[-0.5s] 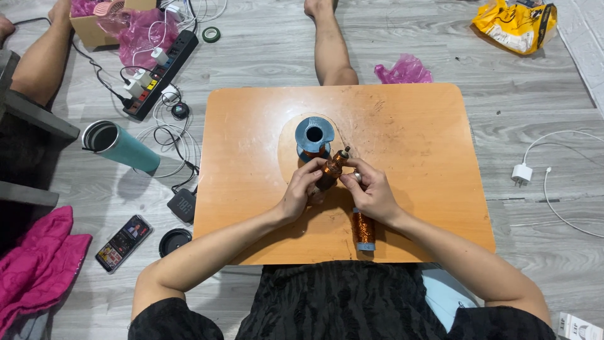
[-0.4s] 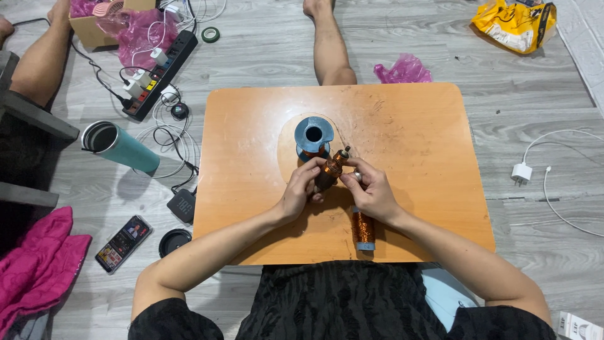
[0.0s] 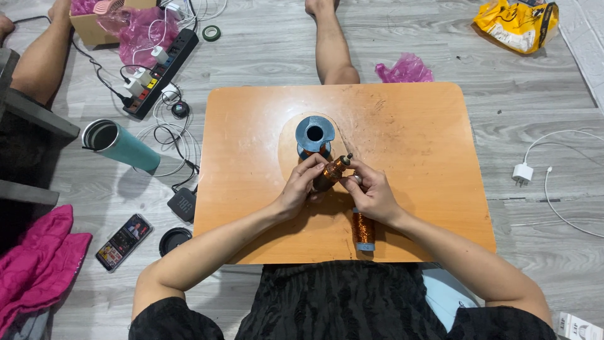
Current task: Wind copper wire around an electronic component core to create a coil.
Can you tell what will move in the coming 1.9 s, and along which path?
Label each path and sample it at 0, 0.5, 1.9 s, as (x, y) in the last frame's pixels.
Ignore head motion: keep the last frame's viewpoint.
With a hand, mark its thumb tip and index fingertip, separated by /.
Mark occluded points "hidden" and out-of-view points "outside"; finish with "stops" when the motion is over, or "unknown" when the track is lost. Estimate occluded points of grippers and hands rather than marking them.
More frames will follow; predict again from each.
right hand: (342, 178)/(335, 167) (343, 175)/(335, 163) (343, 175)/(336, 151)

